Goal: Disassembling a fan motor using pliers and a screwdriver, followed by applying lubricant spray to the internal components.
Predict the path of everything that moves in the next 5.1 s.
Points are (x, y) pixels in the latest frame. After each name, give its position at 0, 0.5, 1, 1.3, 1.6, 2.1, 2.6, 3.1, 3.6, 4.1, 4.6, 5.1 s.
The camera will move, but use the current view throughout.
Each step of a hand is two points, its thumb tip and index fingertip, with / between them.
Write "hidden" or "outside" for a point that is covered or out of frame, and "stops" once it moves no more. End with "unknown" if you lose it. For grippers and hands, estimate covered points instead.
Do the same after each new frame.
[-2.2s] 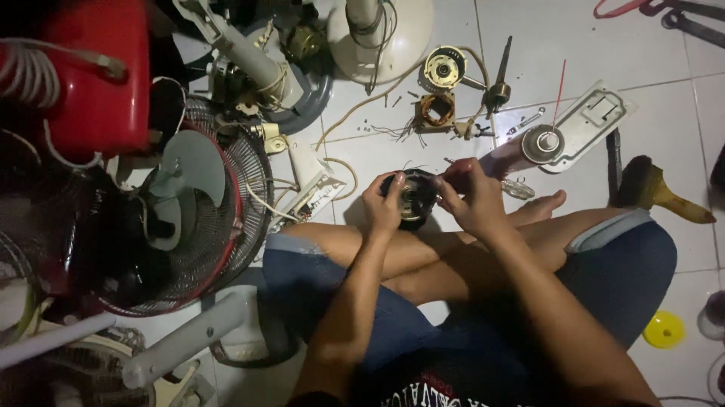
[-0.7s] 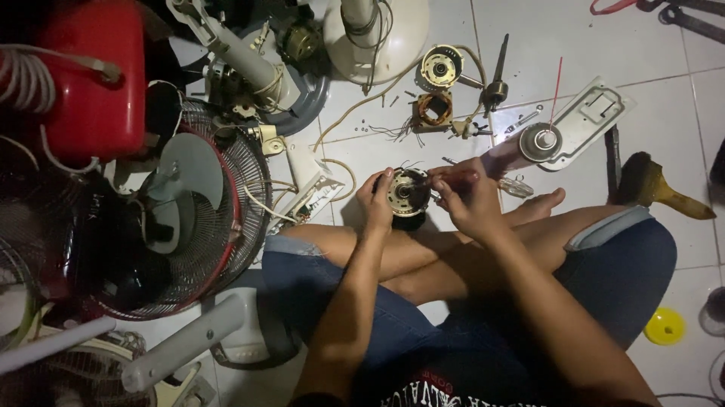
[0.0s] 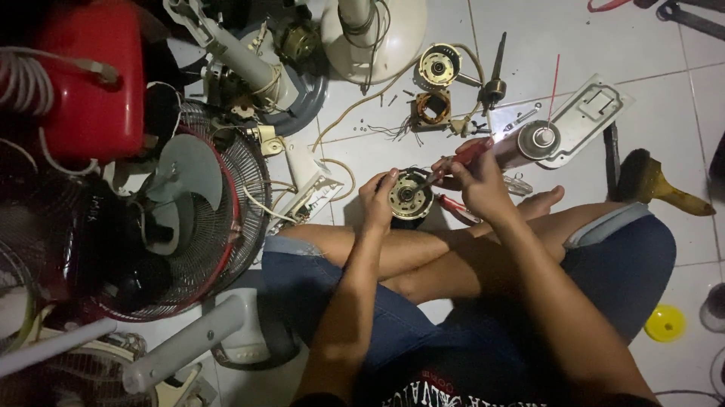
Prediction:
red-handled long-nose pliers: (455, 162) (465, 166) (445, 175) (447, 166) (450, 163) (450, 173) (451, 168) (443, 180) (431, 184) (459, 165) (446, 179) (455, 174)
left hand: (397, 171)/(399, 174) (391, 168)/(394, 172) (389, 167)/(393, 172) (397, 171)/(397, 176) (414, 176)/(412, 182) (409, 177)/(409, 182) (417, 181)/(412, 184) (402, 173)/(397, 176) (412, 180)/(400, 179) (392, 170)/(392, 173) (390, 171)/(390, 172) (397, 172)/(396, 176)
right hand: (450, 166)/(456, 152) (457, 163)/(465, 150) (434, 180)/(443, 171) (440, 176)/(443, 163) (438, 178)/(441, 162) (439, 180)/(442, 166) (443, 179)/(444, 163) (440, 193)/(441, 191) (425, 189)/(428, 172) (447, 163)/(461, 156) (428, 177)/(445, 169) (437, 170)/(457, 164)

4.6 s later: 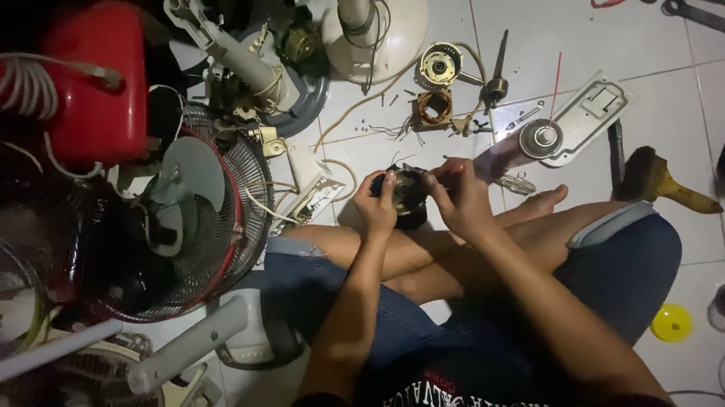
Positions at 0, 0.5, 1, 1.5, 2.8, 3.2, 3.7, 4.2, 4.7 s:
round metal motor end housing: (407, 189) (410, 192) (404, 190) (401, 188) (418, 208) (416, 205) (411, 195) stops
red-handled long-nose pliers: (446, 179) (456, 174) (445, 187) (443, 183) (453, 168) (455, 167) (448, 175) (452, 165) (457, 163)
left hand: (391, 171)/(391, 173) (398, 172)/(397, 176) (388, 168)/(391, 173) (382, 168)/(388, 173) (417, 184)/(413, 188) (414, 181)/(410, 186) (408, 179)/(402, 181) (406, 178)/(397, 178) (403, 177)/(394, 177)
right hand: (428, 178)/(445, 169) (437, 171)/(457, 163) (427, 188)/(440, 178) (437, 184)/(448, 177) (445, 176)/(447, 160) (447, 175)/(452, 160) (433, 178)/(444, 164) (440, 166)/(452, 158) (441, 164)/(456, 155)

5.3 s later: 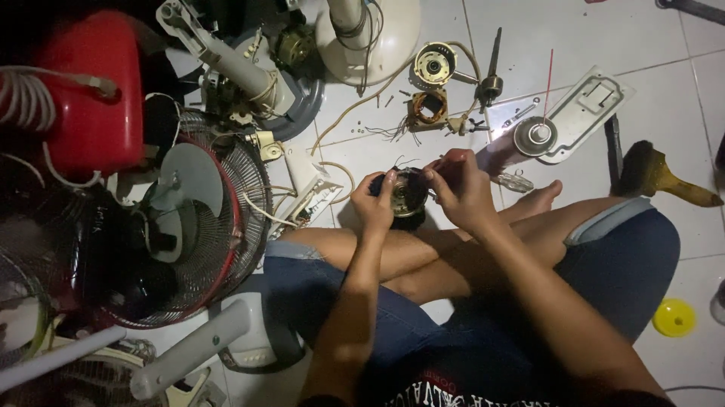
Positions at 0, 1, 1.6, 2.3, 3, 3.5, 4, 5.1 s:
round metal motor end housing: (406, 190) (402, 186) (387, 180) (387, 181) (386, 183) (382, 177) (374, 179) (371, 177)
red-handled long-nose pliers: (444, 172) (485, 166) (434, 202) (436, 210) (438, 219) hidden hidden hidden
red lubricant spray can with straw: (517, 145) (517, 145) (517, 145) (517, 145) (515, 152) (447, 228) (429, 232) (419, 223)
left hand: (392, 173)/(389, 177) (379, 168)/(388, 175) (360, 162)/(364, 162) (356, 168)/(371, 162) (357, 168)/(368, 167) (355, 167)/(360, 165) (341, 163)/(347, 166) (339, 165)/(346, 165)
right hand: (427, 171)/(444, 162) (459, 162)/(482, 156) (422, 204)/(429, 199) (439, 214)/(441, 205) (509, 145)/(560, 120) (429, 212)/(446, 168) (405, 218)/(409, 174) (399, 224)/(402, 179)

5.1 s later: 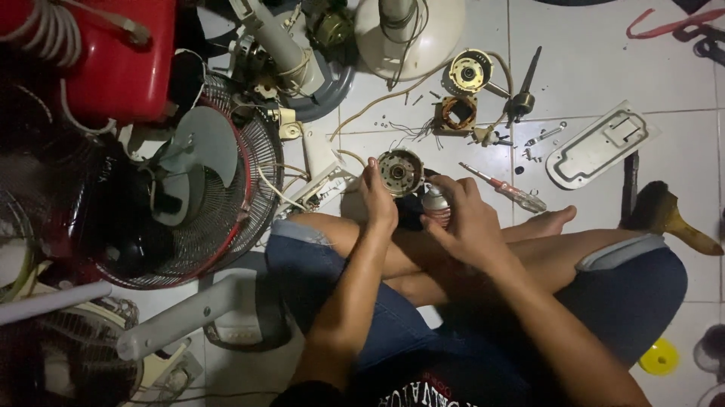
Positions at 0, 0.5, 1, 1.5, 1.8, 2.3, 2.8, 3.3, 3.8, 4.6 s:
red lubricant spray can with straw: (446, 224) (446, 227) (454, 232) (453, 232) (456, 232) (457, 231) stops
right hand: (426, 222)/(436, 178) (422, 219)/(433, 175) (431, 209)/(446, 165) (432, 214)/(443, 169) (437, 210)/(445, 166) (439, 209)/(447, 165) (438, 207)/(450, 165) (443, 208)/(451, 164) (447, 205)/(454, 162) (446, 213)/(453, 166)

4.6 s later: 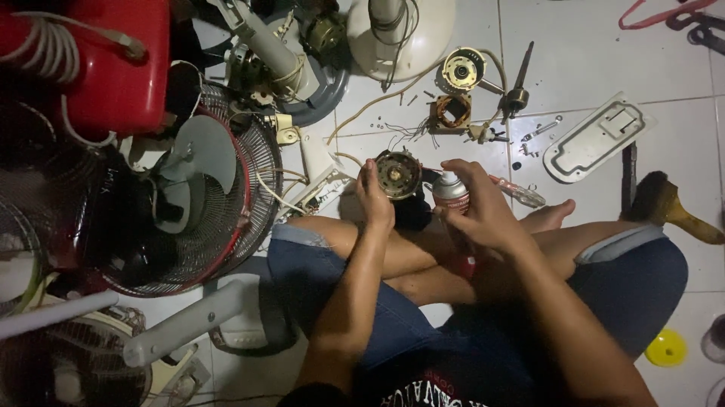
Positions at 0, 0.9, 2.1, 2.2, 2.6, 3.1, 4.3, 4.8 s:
right hand: (439, 212)/(444, 165) (435, 209)/(442, 163) (444, 202)/(452, 158) (443, 202)/(452, 158) (446, 203)/(450, 159) (443, 212)/(446, 166) (432, 220)/(434, 175) (432, 224)/(433, 178)

